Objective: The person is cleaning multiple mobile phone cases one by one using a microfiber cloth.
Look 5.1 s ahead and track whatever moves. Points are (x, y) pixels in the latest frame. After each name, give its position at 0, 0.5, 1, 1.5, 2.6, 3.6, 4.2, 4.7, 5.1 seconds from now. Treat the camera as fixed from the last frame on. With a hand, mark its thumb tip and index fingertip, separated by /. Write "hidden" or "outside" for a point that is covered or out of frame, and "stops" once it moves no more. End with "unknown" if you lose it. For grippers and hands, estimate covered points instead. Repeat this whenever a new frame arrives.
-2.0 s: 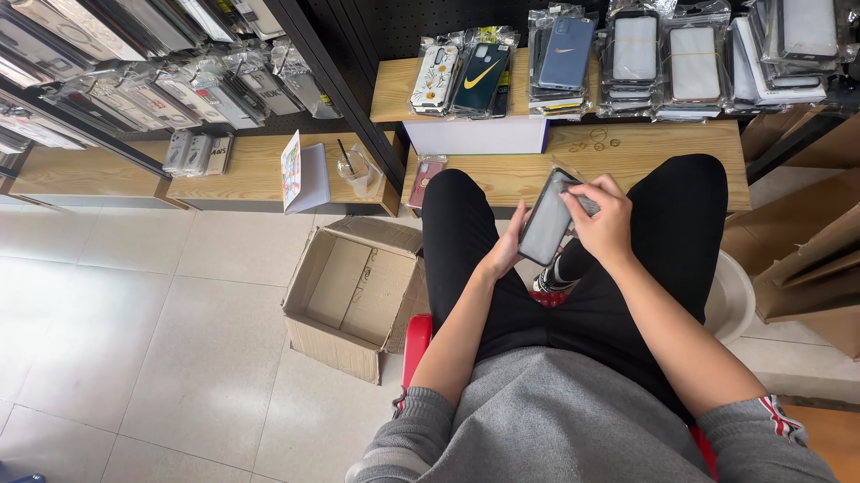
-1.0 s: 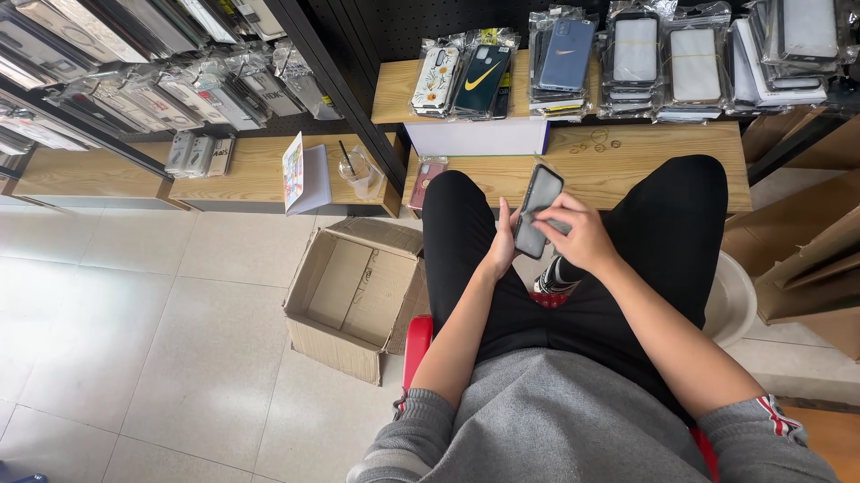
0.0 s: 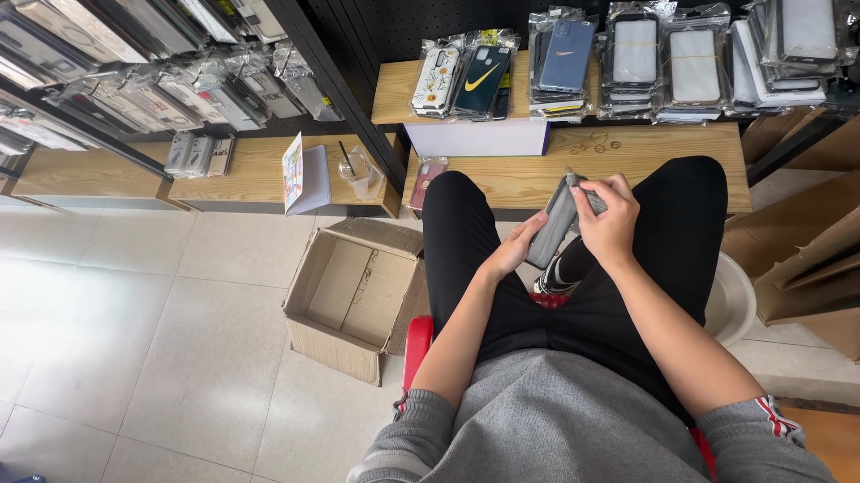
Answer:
black phone case with red stripe in clear wrap: (554, 223) (545, 213) (538, 208) (537, 208) (540, 217) (553, 226) (537, 210) (553, 228) (535, 209)
small gray microfiber cloth: (586, 196) (587, 199) (577, 202) (566, 207) (556, 213) (585, 197) (537, 233) (584, 197) (543, 229)
left hand: (548, 217)/(551, 211) (537, 200)/(545, 200) (521, 195)/(547, 200) (519, 195)/(541, 201) (514, 194)/(550, 201) (521, 204)/(558, 210) (487, 200)/(527, 203) (515, 198)/(560, 207) (490, 197)/(532, 196)
right hand: (574, 187)/(581, 188) (574, 190)/(579, 189) (565, 196)/(570, 194) (554, 204)/(557, 203) (545, 210)/(546, 206) (571, 188)/(576, 187) (526, 233)/(523, 231) (568, 191)/(574, 188) (533, 230)/(531, 228)

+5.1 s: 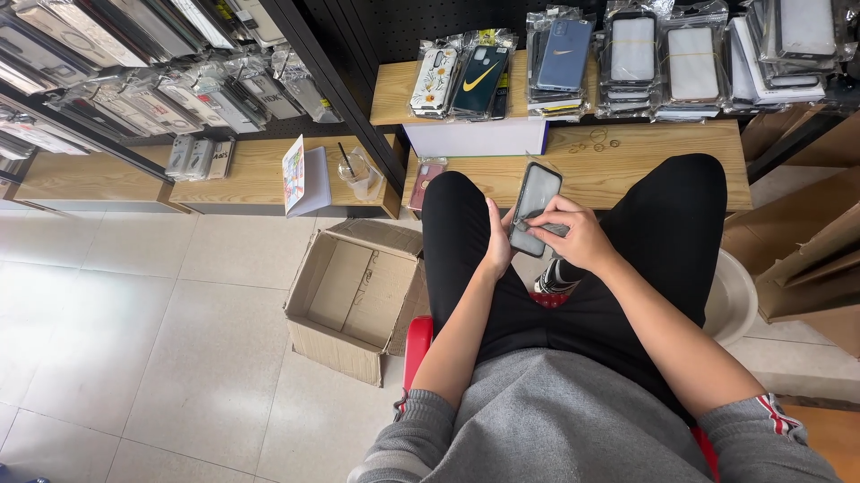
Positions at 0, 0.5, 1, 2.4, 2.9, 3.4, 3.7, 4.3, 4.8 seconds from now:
black phone case with red stripe in clear wrap: (535, 208) (549, 221) (552, 227) (520, 198) (543, 212) (542, 215) (543, 219) (545, 222) (539, 212)
small gray microfiber cloth: (543, 228) (584, 199) (584, 199) (553, 217) (583, 199) (558, 211) (580, 199) (579, 197) (550, 218)
left hand: (489, 196)/(531, 195) (513, 195)/(552, 203) (535, 199)/(560, 207) (482, 197)/(514, 193) (523, 206)/(550, 212) (526, 208)/(549, 220) (531, 212)/(554, 219) (536, 213)/(554, 207) (527, 213)/(542, 210)
right hand: (533, 229)/(530, 227) (568, 192)/(573, 187) (570, 189)/(573, 188) (541, 218)/(540, 213) (568, 192)/(573, 188) (548, 208)/(547, 205) (566, 192)/(570, 189) (566, 190)/(570, 188) (537, 214)/(536, 211)

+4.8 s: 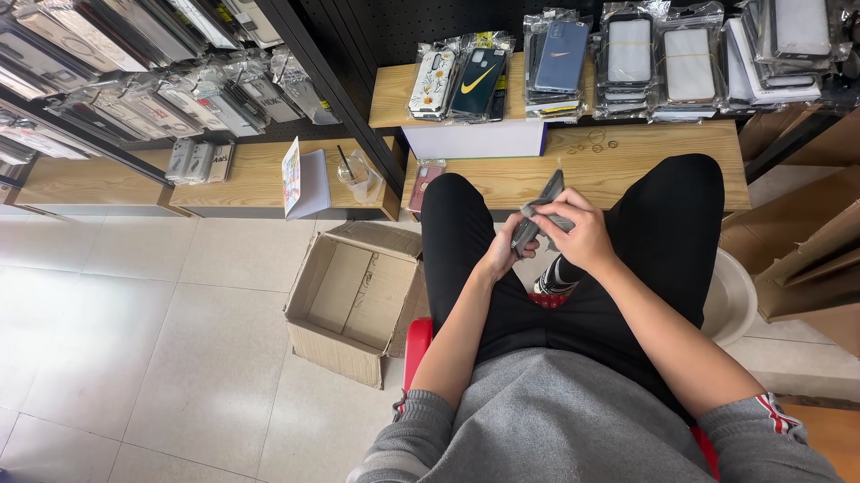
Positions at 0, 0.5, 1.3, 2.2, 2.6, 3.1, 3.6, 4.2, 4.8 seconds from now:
black phone case with red stripe in clear wrap: (537, 213) (540, 215) (535, 206) (527, 202) (531, 205) (507, 199) (530, 205) (533, 205) (534, 212)
small gray microfiber cloth: (548, 219) (561, 207) (572, 202) (549, 218) (557, 206) (542, 225) (571, 201) (554, 215) (549, 217)
left hand: (525, 214)/(540, 211) (531, 213)/(543, 203) (539, 210)/(520, 189) (519, 196)/(515, 185) (523, 200)/(518, 185) (493, 198)/(490, 186) (518, 203)/(513, 188) (531, 226)/(528, 192) (505, 192)/(536, 196)
right hand: (536, 215)/(534, 212) (546, 206)/(548, 201) (555, 196)/(561, 192) (538, 217)/(536, 215) (548, 205)/(549, 202) (532, 227)/(529, 223) (558, 198)/(560, 194) (542, 212)/(542, 209) (537, 217)/(535, 212)

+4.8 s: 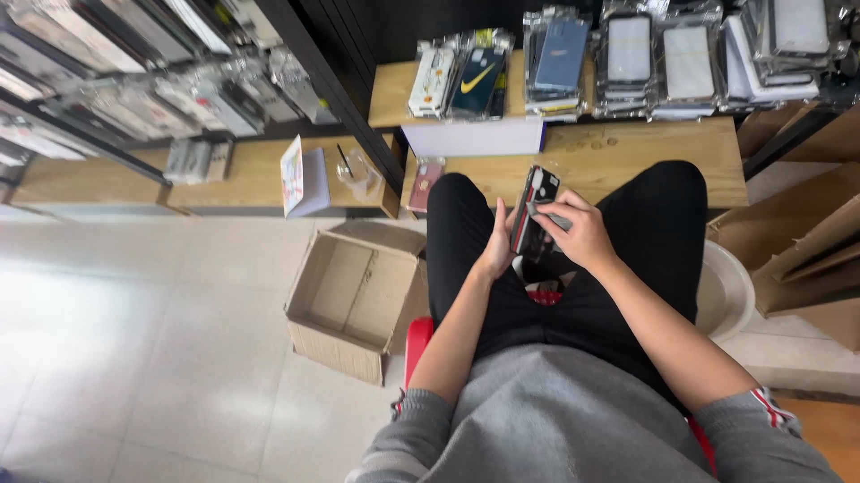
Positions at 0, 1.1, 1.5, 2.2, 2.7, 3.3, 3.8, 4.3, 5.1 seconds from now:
black phone case with red stripe in clear wrap: (535, 211) (522, 204) (538, 209) (499, 196) (546, 213) (526, 201) (536, 209) (542, 212) (545, 225)
small gray microfiber cloth: (550, 216) (517, 225) (552, 213) (526, 235) (585, 204) (555, 210) (568, 204) (557, 214) (568, 205)
left hand: (505, 191)/(536, 195) (484, 194)/(518, 189) (510, 193)/(532, 195) (486, 192)/(486, 185) (540, 214)/(542, 194) (516, 199)/(515, 187) (525, 204)/(528, 194) (517, 197)/(546, 205) (516, 200)/(555, 213)
right hand: (538, 216)/(535, 211) (521, 235)/(514, 234) (541, 211)/(538, 209) (522, 235)/(517, 233) (573, 197)/(574, 199) (539, 208)/(542, 205) (553, 199)/(556, 198) (545, 211)/(545, 208) (555, 201)/(559, 197)

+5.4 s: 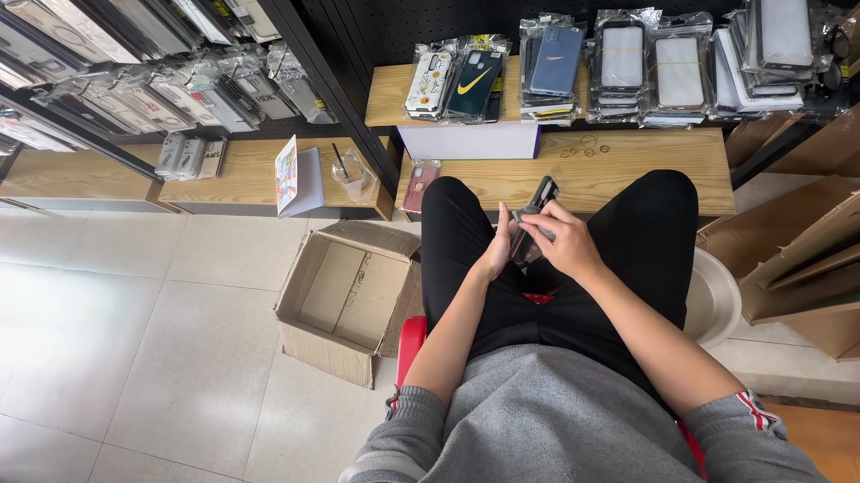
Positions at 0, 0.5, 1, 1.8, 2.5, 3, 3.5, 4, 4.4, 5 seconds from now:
black phone case with red stripe in clear wrap: (533, 219) (537, 226) (529, 215) (525, 213) (507, 201) (540, 220) (548, 231) (539, 223) (538, 220) (534, 216)
small gray microfiber cloth: (533, 225) (556, 210) (525, 228) (533, 227) (542, 226) (580, 200) (571, 203) (550, 211) (553, 208) (536, 222)
left hand: (501, 205)/(527, 214) (506, 203)/(542, 213) (489, 200)/(525, 207) (514, 213)/(522, 206) (499, 200)/(500, 193) (539, 216)/(537, 205) (555, 229)/(547, 212) (515, 200)/(536, 207) (510, 198)/(535, 203) (496, 199)/(525, 203)
right hand: (527, 224)/(520, 219) (540, 209)/(541, 204) (520, 231)/(515, 228) (522, 226)/(518, 224) (531, 226)/(528, 222) (567, 194)/(570, 190) (561, 199)/(562, 193) (541, 215)/(536, 210) (545, 211)/(540, 205) (532, 225)/(524, 223)

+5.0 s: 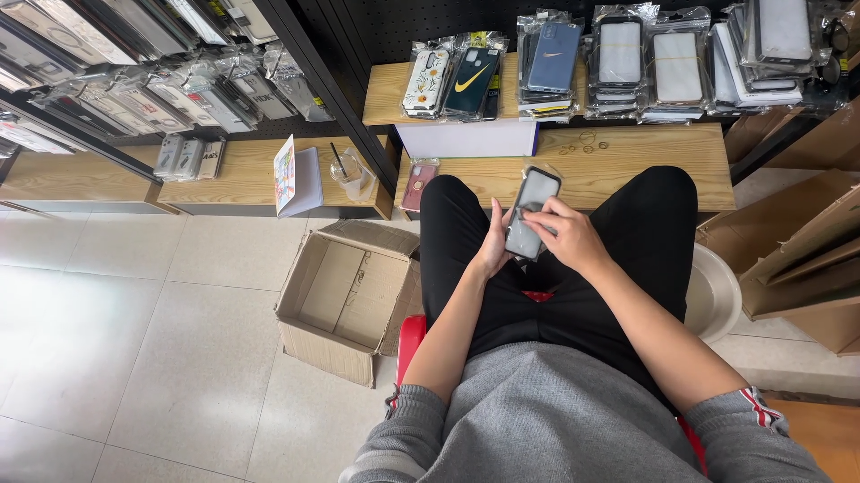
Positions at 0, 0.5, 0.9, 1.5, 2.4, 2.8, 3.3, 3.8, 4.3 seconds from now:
small gray microfiber cloth: (535, 219) (539, 216) (565, 197) (549, 204) (517, 231) (528, 222) (562, 197) (539, 215) (552, 203)
left hand: (494, 196)/(523, 200) (496, 193)/(526, 196) (512, 199)/(537, 204) (522, 206)/(537, 206) (500, 205)/(515, 205) (500, 205)/(519, 205) (520, 207)/(536, 207) (512, 207)/(528, 210) (520, 208)/(534, 208)
right hand: (530, 222)/(523, 220) (535, 216)/(527, 216) (558, 196)/(556, 189) (544, 209)/(535, 201) (519, 235)/(513, 234) (526, 228)/(518, 228) (554, 200)/(551, 193) (534, 218)/(529, 215) (545, 206)/(539, 200)

